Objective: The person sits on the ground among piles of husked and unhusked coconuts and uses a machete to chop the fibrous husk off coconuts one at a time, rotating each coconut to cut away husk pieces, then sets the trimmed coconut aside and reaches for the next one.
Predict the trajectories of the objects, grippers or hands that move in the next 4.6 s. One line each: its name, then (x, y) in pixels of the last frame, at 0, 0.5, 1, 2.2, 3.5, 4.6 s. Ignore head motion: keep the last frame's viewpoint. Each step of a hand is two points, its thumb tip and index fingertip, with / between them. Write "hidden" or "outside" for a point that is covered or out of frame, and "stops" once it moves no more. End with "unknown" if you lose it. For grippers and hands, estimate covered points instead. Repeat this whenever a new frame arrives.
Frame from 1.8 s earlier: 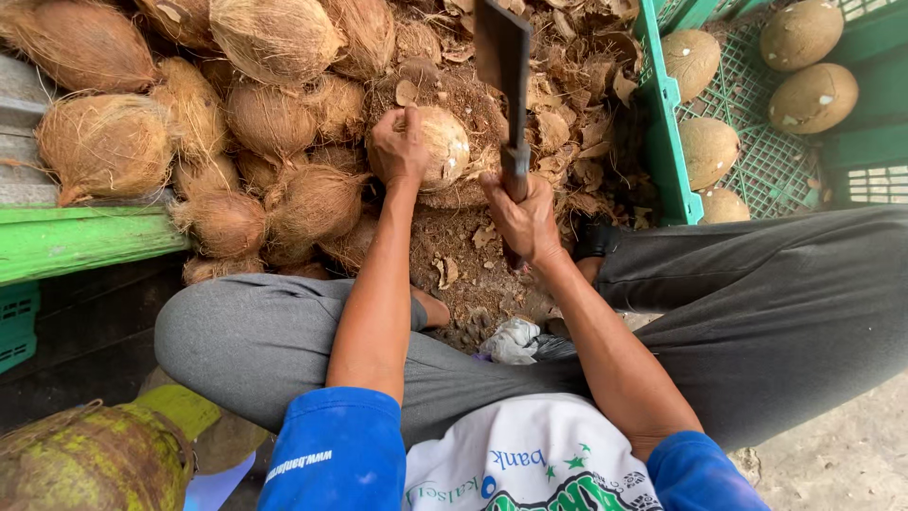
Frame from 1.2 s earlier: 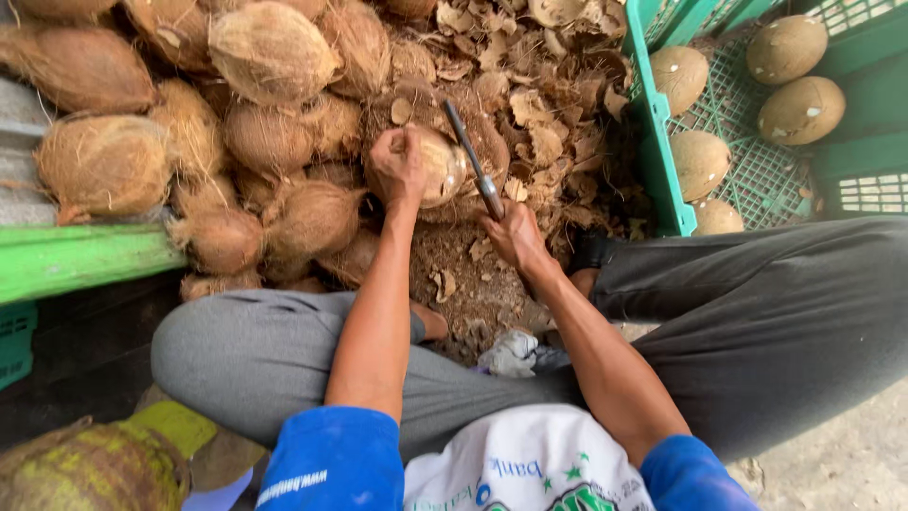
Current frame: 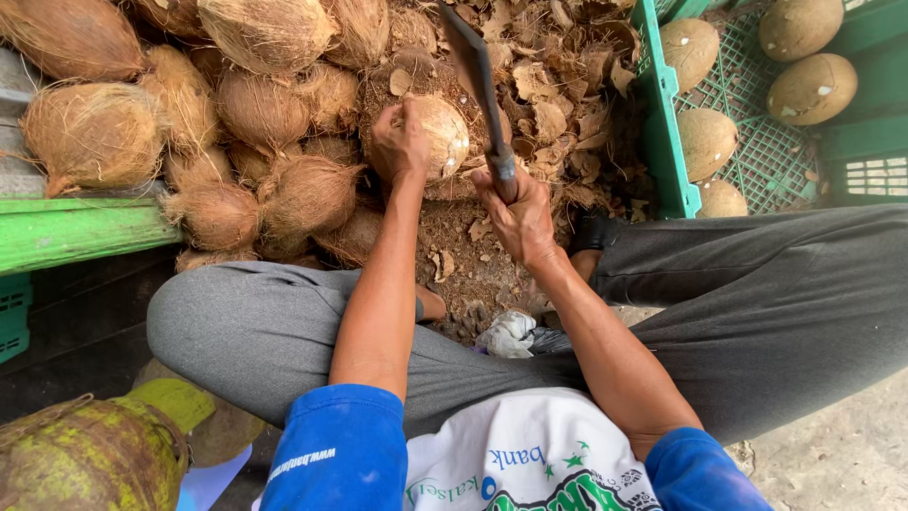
machete with wooden handle: (495, 135) (490, 153) (505, 127) (482, 153) (479, 154) (489, 159)

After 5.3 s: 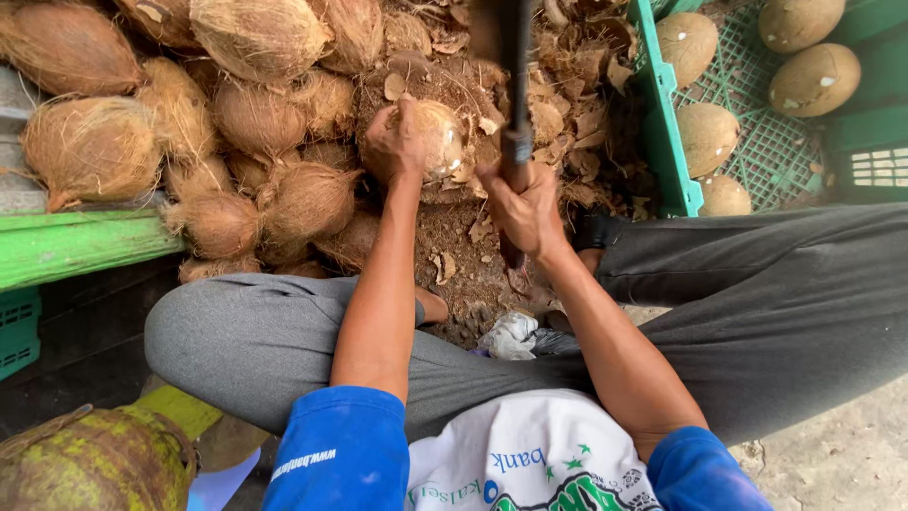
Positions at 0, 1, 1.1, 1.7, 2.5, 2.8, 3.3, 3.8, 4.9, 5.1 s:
machete with wooden handle: (516, 121) (485, 155) (481, 149) (491, 156) (508, 121) (482, 149) (492, 130) (486, 150) (470, 147) (477, 153)
right hand: (481, 180)/(493, 200) (487, 195)/(493, 210) (483, 187)/(493, 206) (483, 201)/(494, 217) (479, 180)/(497, 201) (480, 194)/(491, 209) (486, 179)/(496, 192) (485, 190)/(489, 204) (487, 191)/(491, 208) (486, 200)/(491, 213)

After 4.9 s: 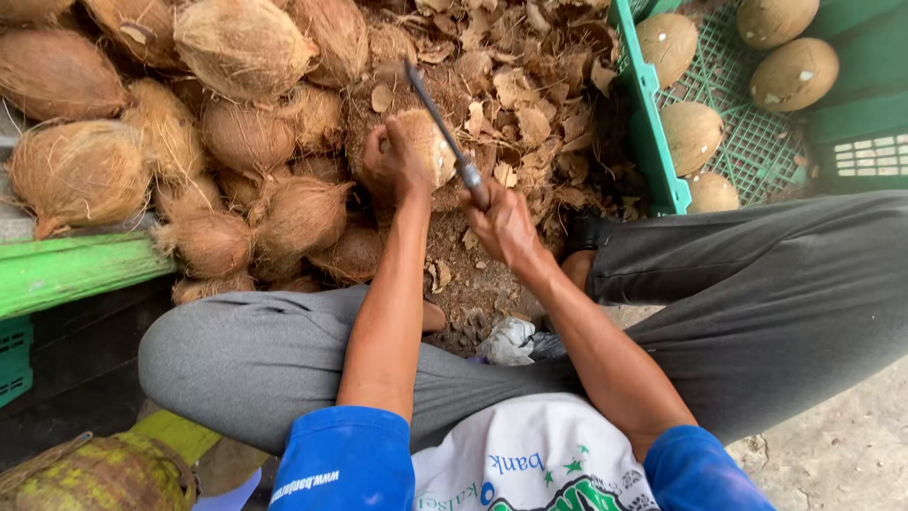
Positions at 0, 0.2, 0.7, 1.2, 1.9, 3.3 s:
machete with wooden handle: (460, 156) (467, 162) (476, 158) (479, 169) (484, 146) (502, 138)
right hand: (478, 199)/(483, 215) (478, 207)/(484, 221) (482, 194)/(495, 209) (472, 207)/(482, 217) (476, 194)/(483, 207) (464, 185)/(479, 209)

